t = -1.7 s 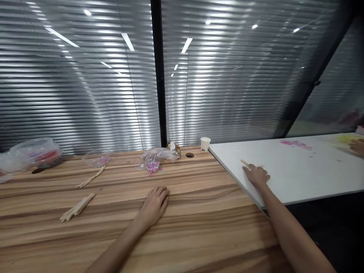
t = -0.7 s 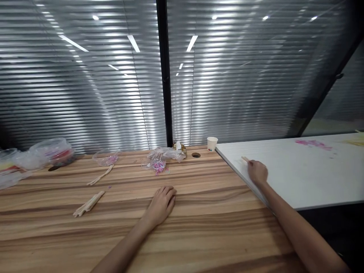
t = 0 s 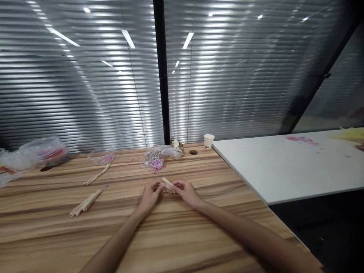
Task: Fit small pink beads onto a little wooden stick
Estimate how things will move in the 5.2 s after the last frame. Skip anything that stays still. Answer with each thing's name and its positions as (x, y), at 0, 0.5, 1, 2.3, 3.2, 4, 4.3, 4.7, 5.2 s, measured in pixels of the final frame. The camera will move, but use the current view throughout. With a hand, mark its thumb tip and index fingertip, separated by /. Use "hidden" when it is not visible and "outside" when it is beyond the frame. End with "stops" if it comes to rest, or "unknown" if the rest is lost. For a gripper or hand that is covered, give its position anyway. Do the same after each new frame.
short pale wooden sticks: (168, 184) (170, 182) (169, 185) (169, 189) (169, 185) (173, 180) (175, 176) (175, 176) (173, 180)
left hand: (165, 185)/(167, 185) (166, 185)/(166, 185) (167, 186)/(166, 184) (168, 187)/(168, 186) (158, 180)/(160, 176) (157, 182)/(157, 174) (159, 183)/(162, 179) (171, 190)/(173, 191) (170, 187)/(170, 185)
right hand: (169, 187)/(168, 188) (176, 180)/(172, 183) (174, 185)/(169, 187) (170, 190)/(165, 190) (173, 189)/(169, 192) (174, 183)/(171, 184) (177, 181)/(171, 177) (176, 182)/(170, 181) (171, 189)/(167, 186)

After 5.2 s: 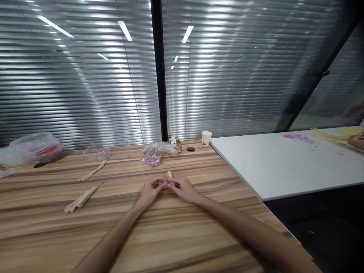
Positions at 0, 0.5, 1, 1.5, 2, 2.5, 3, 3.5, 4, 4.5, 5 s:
short pale wooden sticks: (170, 176) (169, 176) (170, 176) (173, 173) (170, 175) (166, 177) (166, 181) stops
small pink bead: hidden hidden hidden (170, 185) (169, 187) (160, 178) (162, 180) (164, 184) (164, 183) (165, 184) hidden
left hand: (167, 184)/(167, 181) (168, 184)/(168, 181) (170, 187)/(170, 183) (170, 185)/(170, 186) (169, 188)/(173, 184) (163, 178)/(163, 174) (164, 181)/(164, 178) (166, 184)/(166, 181) (165, 183)/(167, 185) (167, 185)/(168, 187) (167, 184)/(167, 184)

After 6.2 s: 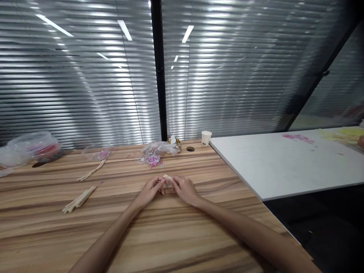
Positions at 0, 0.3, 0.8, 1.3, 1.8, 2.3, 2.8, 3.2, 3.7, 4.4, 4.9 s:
short pale wooden sticks: (168, 178) (165, 180) (162, 187) (163, 186) (165, 185) (165, 182) (166, 179) stops
left hand: (165, 180)/(166, 184) (162, 179)/(164, 184) (163, 182)/(160, 189) (163, 181)/(160, 186) (163, 182)/(162, 188) (165, 187)/(167, 186) (163, 188)/(170, 182) stops
right hand: (172, 180)/(171, 183) (170, 183)/(168, 186) (171, 188)/(165, 190) (171, 187)/(166, 187) (172, 187)/(167, 186) (171, 187)/(169, 187) (171, 183)/(169, 183) (171, 184)/(168, 183) (172, 182)/(168, 182) stops

